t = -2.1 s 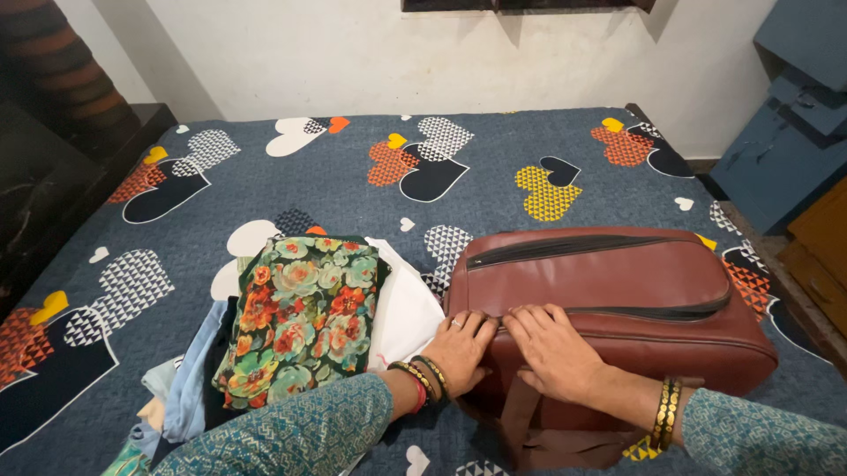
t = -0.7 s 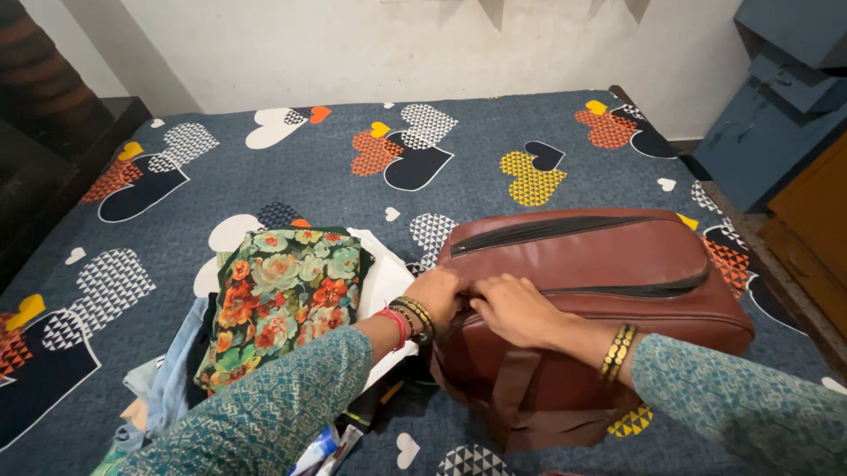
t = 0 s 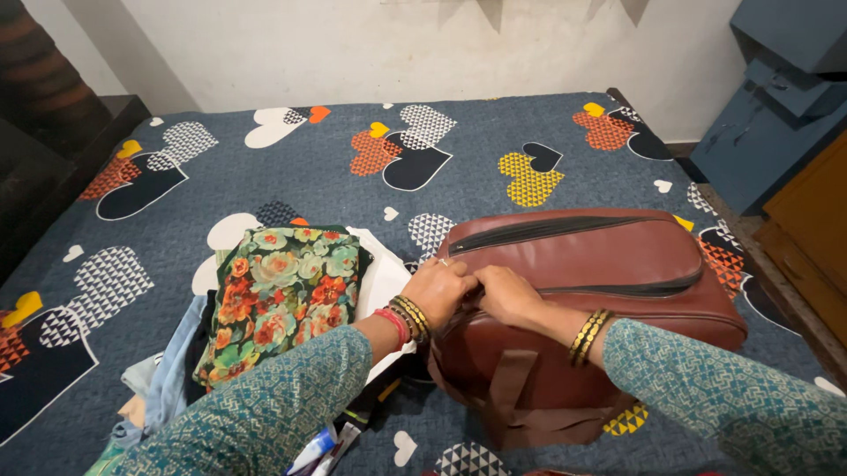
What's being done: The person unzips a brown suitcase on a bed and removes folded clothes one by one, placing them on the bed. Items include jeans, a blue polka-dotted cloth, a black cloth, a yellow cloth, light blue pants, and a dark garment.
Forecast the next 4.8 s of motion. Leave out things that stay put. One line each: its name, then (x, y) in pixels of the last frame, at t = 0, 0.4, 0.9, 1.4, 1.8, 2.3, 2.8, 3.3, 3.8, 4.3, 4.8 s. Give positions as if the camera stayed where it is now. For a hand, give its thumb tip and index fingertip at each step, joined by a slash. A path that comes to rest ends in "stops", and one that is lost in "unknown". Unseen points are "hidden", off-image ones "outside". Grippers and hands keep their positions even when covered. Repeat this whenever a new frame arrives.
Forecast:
left hand: (465, 294)/(472, 288) (469, 302)/(465, 288) (471, 301)/(468, 289) (501, 285)/(492, 278) (537, 282)/(536, 274) (565, 291)/(554, 280) (564, 283)/(557, 282) (559, 279)/(547, 283) (556, 274)/(542, 276) (577, 286)/(564, 285) (634, 290)/(623, 286)
right hand: (476, 299)/(467, 294) (482, 291)/(487, 291) (507, 282)/(508, 284) (549, 274)/(545, 275) (593, 271)/(591, 273) (575, 287)/(580, 284) (585, 279)/(592, 278) (632, 286)/(643, 285) (666, 289)/(678, 288) (628, 288)/(648, 303) (676, 294)/(689, 304)

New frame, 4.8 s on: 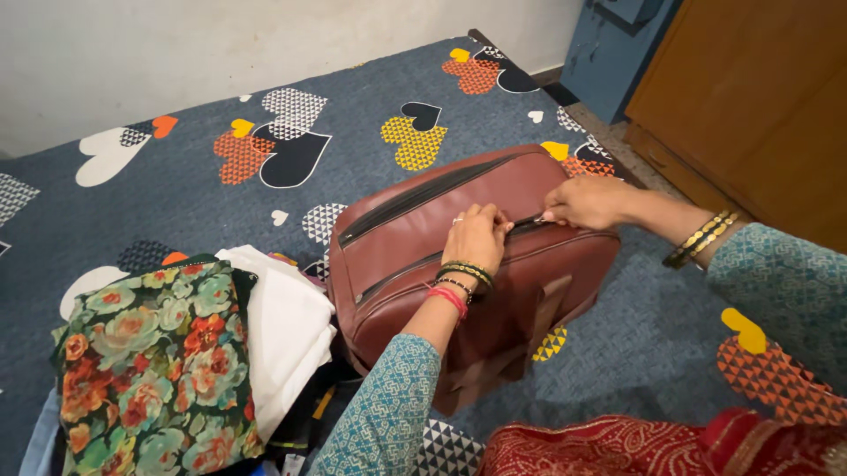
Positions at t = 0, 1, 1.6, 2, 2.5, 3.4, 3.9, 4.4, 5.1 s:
right hand: (546, 216)/(561, 222) (559, 217)/(571, 210) (569, 206)/(590, 204) (556, 212)/(567, 216) (570, 209)/(589, 211) (573, 189)/(587, 188) (580, 166)/(582, 166) (540, 140)/(549, 133) (503, 134)/(503, 131)

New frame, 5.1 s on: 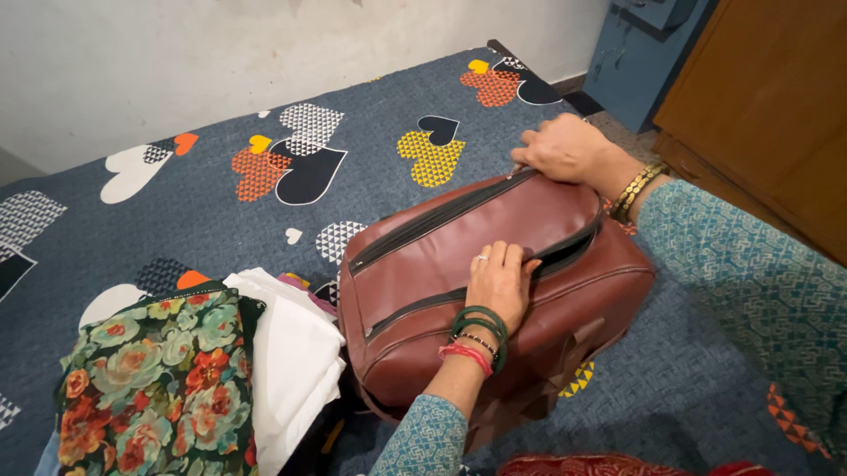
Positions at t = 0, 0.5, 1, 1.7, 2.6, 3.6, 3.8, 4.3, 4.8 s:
left hand: (535, 262)/(523, 257) (539, 266)/(528, 260) (526, 267)/(525, 253) (524, 273)/(527, 253) stops
right hand: (527, 163)/(527, 159) (491, 173)/(496, 165) (514, 173)/(507, 160) (506, 164)/(507, 168) (490, 171)/(490, 173) (466, 181)/(467, 181) (463, 181)/(464, 180) (449, 187)/(452, 183) (452, 193)/(452, 184)

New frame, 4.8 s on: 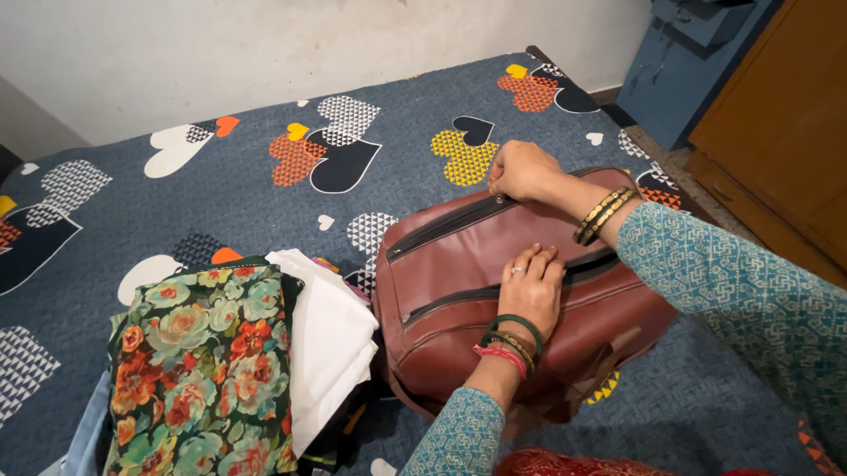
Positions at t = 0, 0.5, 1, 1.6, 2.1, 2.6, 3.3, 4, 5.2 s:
left hand: (559, 275)/(561, 262) (557, 277)/(561, 262) (557, 278)/(561, 263) (555, 280)/(558, 263) (555, 281)/(560, 263) (556, 282)/(563, 257) (551, 278)/(554, 264) (496, 279)/(484, 271) (505, 284)/(488, 279)
right hand: (494, 191)/(495, 183) (496, 190)/(496, 185) (489, 193)/(488, 188) (475, 198)/(475, 192) (465, 203)/(464, 199) (454, 212)/(452, 208) (466, 211)/(465, 207) (477, 228)/(481, 228) (444, 232)/(449, 245)

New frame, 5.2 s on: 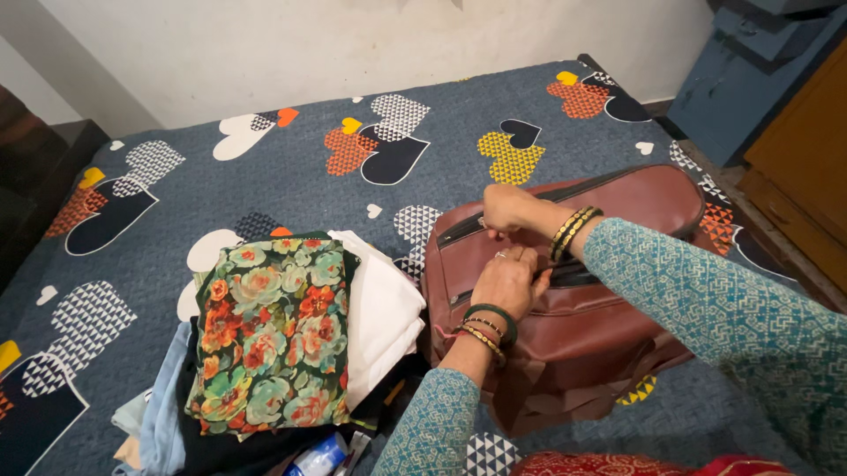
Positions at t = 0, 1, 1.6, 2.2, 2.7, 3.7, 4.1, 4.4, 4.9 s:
brown leather suitcase: (562, 288) (566, 288) (566, 288) (569, 289) (569, 288) (564, 293) (566, 291) (571, 293) (583, 314)
left hand: (548, 272)/(532, 266) (550, 274)/(536, 263) (551, 275)/(533, 265) (552, 276)/(535, 271) (551, 277)/(536, 273) (550, 276)/(538, 268) (543, 266)/(526, 264) (537, 258)/(516, 255) (570, 197)/(520, 153)
right hand: (490, 222)/(495, 234) (484, 221)/(488, 233) (471, 229)/(478, 239) (458, 231)/(471, 241) (457, 244)/(462, 241) (491, 210)/(503, 210) (637, 190)/(663, 172) (651, 143)/(647, 136) (550, 121)/(558, 93)

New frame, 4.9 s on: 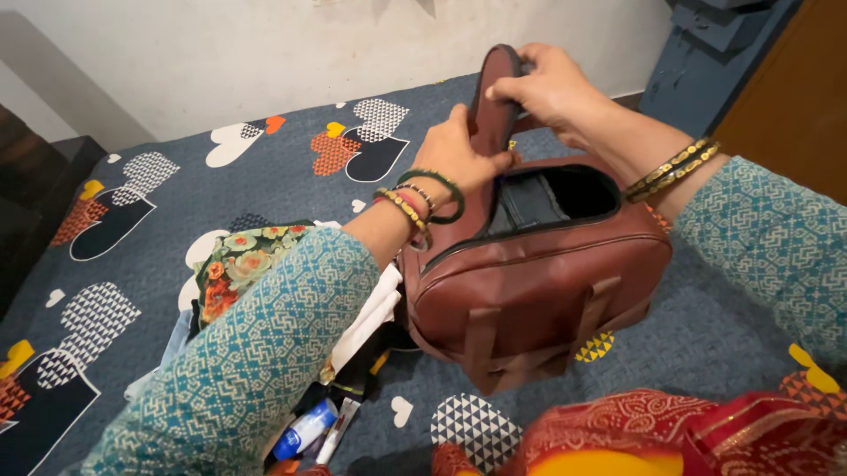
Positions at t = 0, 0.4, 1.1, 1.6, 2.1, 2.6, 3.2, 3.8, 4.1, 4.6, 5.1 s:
left hand: (514, 159)/(470, 124) (444, 135)/(433, 123) (206, 174)/(200, 177) (199, 225)/(189, 231) (198, 280)/(184, 286) (179, 319)/(176, 319) (181, 326)/(158, 337) (328, 237)/(319, 225) (394, 255)/(370, 224) (422, 250)/(403, 237) (409, 221)/(411, 224)
right hand: (491, 92)/(498, 68) (469, 127)/(475, 119) (479, 257)/(478, 242) (389, 278)/(379, 212) (400, 270)/(355, 239) (405, 312)/(357, 288) (398, 305)/(348, 280) (400, 317)/(383, 268) (449, 284)/(471, 267) (466, 292)/(490, 280) (476, 280)/(500, 276)

